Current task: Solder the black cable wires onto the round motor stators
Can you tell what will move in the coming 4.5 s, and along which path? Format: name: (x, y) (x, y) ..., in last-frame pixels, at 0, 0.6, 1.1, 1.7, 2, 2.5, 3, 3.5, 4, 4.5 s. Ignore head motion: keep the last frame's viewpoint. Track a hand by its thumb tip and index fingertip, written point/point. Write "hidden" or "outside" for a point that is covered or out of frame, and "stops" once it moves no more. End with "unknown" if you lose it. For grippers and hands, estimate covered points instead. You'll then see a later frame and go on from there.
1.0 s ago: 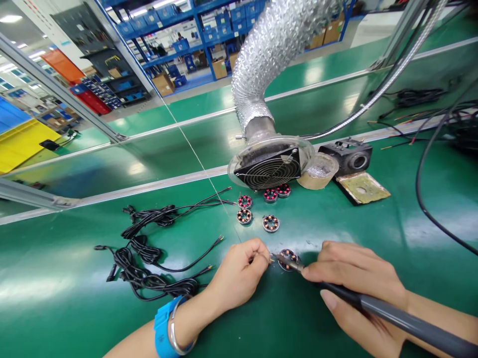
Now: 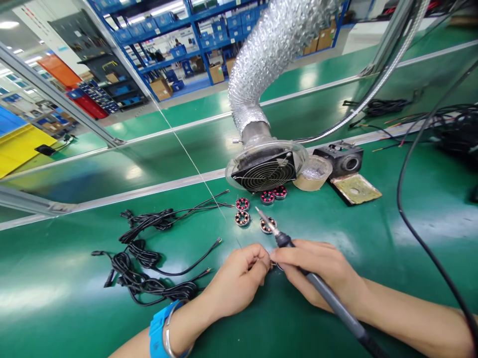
soldering iron with gray and black handle: (314, 279) (308, 281) (305, 275) (360, 271) (368, 265) (366, 268) (375, 288) (378, 285) (310, 289) (315, 295)
thin silver solder wire: (203, 180) (193, 179) (189, 180) (189, 179) (188, 180) (190, 181) (190, 181) (189, 181) (188, 177) (192, 178)
left hand: (268, 259)/(266, 274) (275, 261)/(269, 275) (269, 259)/(265, 271) (267, 260)/(266, 271) (268, 261)/(265, 271) (272, 262)/(267, 273) (272, 261)/(267, 274) (273, 259)/(267, 273) (272, 264)/(270, 287) (272, 269)/(272, 283)
right hand: (291, 261)/(274, 258) (285, 264)/(269, 262) (284, 263)/(267, 254) (320, 264)/(300, 246) (331, 268)/(314, 264) (330, 271)/(313, 268) (337, 286)/(313, 277) (337, 283)/(313, 267) (286, 268)/(271, 272) (295, 277)/(276, 279)

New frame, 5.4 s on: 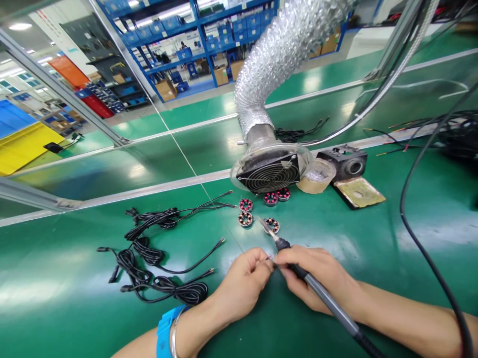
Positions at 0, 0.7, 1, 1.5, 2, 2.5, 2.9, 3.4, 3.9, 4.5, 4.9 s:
soldering iron with gray and black handle: (311, 280) (333, 274) (373, 295) (369, 301) (377, 303) (383, 277) (389, 215) (304, 273) (306, 284) (306, 280) (330, 264)
round motor stator with copper coils: hidden (284, 254) (283, 253) (283, 253) (283, 253) (283, 253) (283, 253) (281, 256) (281, 267) (281, 281) (317, 325)
thin silver solder wire: (197, 179) (198, 180) (202, 184) (203, 185) (203, 184) (196, 174) (185, 171) (202, 173) (214, 174) (256, 160) (211, 159)
left hand: (275, 260)/(266, 273) (272, 259)/(268, 270) (273, 259)/(267, 271) (274, 259)/(268, 272) (274, 259)/(268, 273) (278, 256)/(271, 270) (269, 253)/(264, 267) (270, 265)/(269, 272) (279, 274)/(275, 287) (265, 309)/(285, 292) (253, 235)/(261, 223)
right hand: (290, 268)/(276, 263) (303, 262)/(287, 248) (335, 289)/(314, 278) (334, 292)/(309, 282) (341, 296)/(313, 282) (343, 261)/(323, 250) (350, 195)/(345, 182) (290, 268)/(280, 261) (291, 277)/(278, 279) (293, 274)/(281, 275) (305, 262)/(302, 257)

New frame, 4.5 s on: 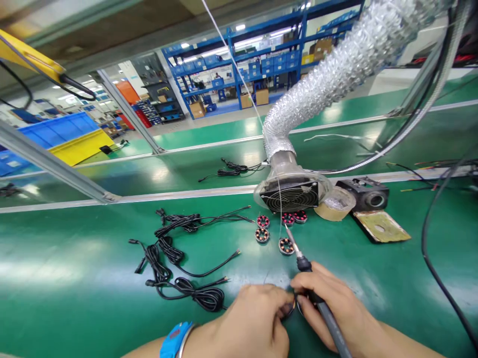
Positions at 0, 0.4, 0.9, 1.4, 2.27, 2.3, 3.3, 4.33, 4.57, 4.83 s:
soldering iron with gray and black handle: (321, 304) (347, 292) (322, 293) (319, 295) (316, 295) (316, 295) (315, 297) hidden hidden hidden
round motor stator with copper coils: (294, 301) (330, 351) stops
round motor stator with copper coils: (287, 246) (287, 246) (301, 283) (296, 285) (295, 286) (295, 286) (295, 285) hidden hidden hidden
bundled black cable: (208, 297) (209, 289) (209, 289) (209, 289) (209, 289) (209, 289) (209, 289) (201, 285) (189, 309) (292, 321)
thin silver solder wire: (278, 181) (238, 176) (237, 183) (235, 188) (244, 183) (243, 182) (234, 183) (206, 183) (201, 181) (197, 179)
left hand: (276, 328)/(298, 315) (270, 251)/(277, 241) (279, 266)/(285, 276) (282, 265)/(277, 276) (295, 282)/(283, 288) (294, 279)/(283, 285) (291, 278)/(283, 289) (170, 280)/(179, 273) (145, 308)/(155, 299) (189, 300)/(190, 294)
right hand: (308, 297)/(295, 294) (321, 286)/(318, 280) (308, 295)/(296, 273) (306, 297)/(292, 276) stops

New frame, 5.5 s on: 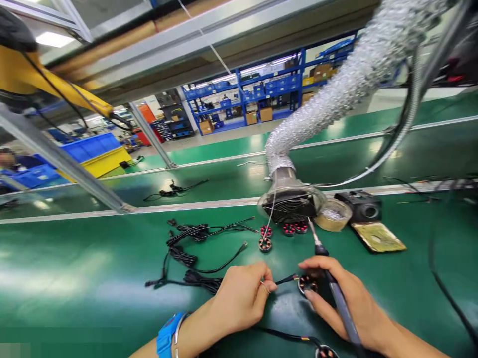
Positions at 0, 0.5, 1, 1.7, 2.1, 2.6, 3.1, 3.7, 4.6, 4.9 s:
soldering iron with gray and black handle: (335, 288) (336, 290) (334, 299) (330, 292) (327, 297) (331, 295) (377, 294) (377, 291) (374, 302) (373, 313)
bundled black cable: (203, 281) (215, 282) (217, 279) (219, 277) (217, 276) (217, 273) stops
thin silver solder wire: (275, 189) (282, 201) (260, 186) (251, 188) (254, 189) (242, 190) (245, 196) (246, 201) stops
left hand: (270, 285)/(270, 291) (301, 280)/(297, 297) (307, 288)/(300, 294) (293, 267)/(291, 285) (298, 285)/(295, 296) (300, 274)/(291, 286) (290, 273)/(288, 281) stops
right hand: (315, 289)/(308, 267) (312, 286)/(310, 278) (309, 290)/(306, 280) (304, 291)/(305, 278) (306, 281)/(298, 276) (306, 279)/(297, 269) (341, 281)/(325, 256) (339, 284)/(327, 275) (340, 292)/(324, 283) (340, 300)/(319, 283)

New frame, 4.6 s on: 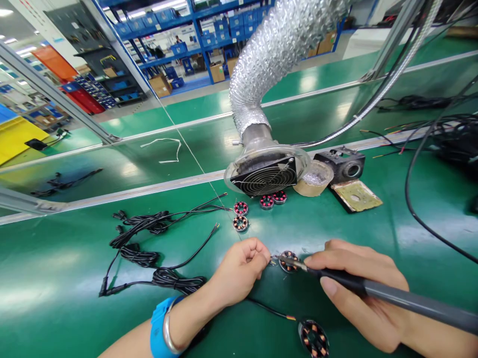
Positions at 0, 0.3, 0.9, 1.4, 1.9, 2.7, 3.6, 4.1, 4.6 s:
soldering iron with gray and black handle: (370, 288) (370, 304) (377, 303) (321, 283) (317, 287) (312, 273) (377, 283) (375, 298) (385, 299)
round motor stator with copper coils: (289, 262) (289, 262) (289, 262) (281, 264) (279, 267) (283, 260) (288, 260) stops
thin silver solder wire: (208, 179) (207, 179) (207, 179) (205, 177) (201, 178) stops
right hand: (326, 276)/(309, 271) (327, 286)/(304, 274) (330, 287)/(310, 276) (293, 265)/(278, 259) (289, 270)/(274, 266) (288, 261)/(274, 254) (335, 276)/(317, 272) (333, 286)/(313, 280) (338, 285)/(317, 273)

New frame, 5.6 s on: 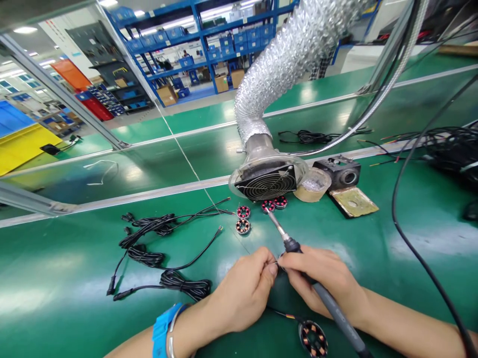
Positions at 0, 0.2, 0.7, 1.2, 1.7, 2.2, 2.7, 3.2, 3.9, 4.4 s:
soldering iron with gray and black handle: (318, 287) (319, 293) (321, 297) (319, 287) (318, 281) (313, 269) (351, 278) (367, 280) (372, 290) (378, 281)
thin silver solder wire: (199, 179) (204, 178) (208, 177) (206, 177) (199, 178) (197, 178) (202, 181) stops
left hand: (278, 264)/(274, 280) (277, 261)/(273, 277) (287, 263)/(276, 276) (285, 260)/(275, 277) (280, 259)/(272, 273) stops
right hand: (291, 267)/(279, 267) (292, 274)/(279, 268) (293, 273)/(281, 272) (293, 270)/(281, 265) (292, 273)/(281, 265) (288, 261)/(280, 251) (315, 266)/(298, 245) (330, 275)/(315, 272) (333, 285)/(317, 277) (337, 274)/(321, 267)

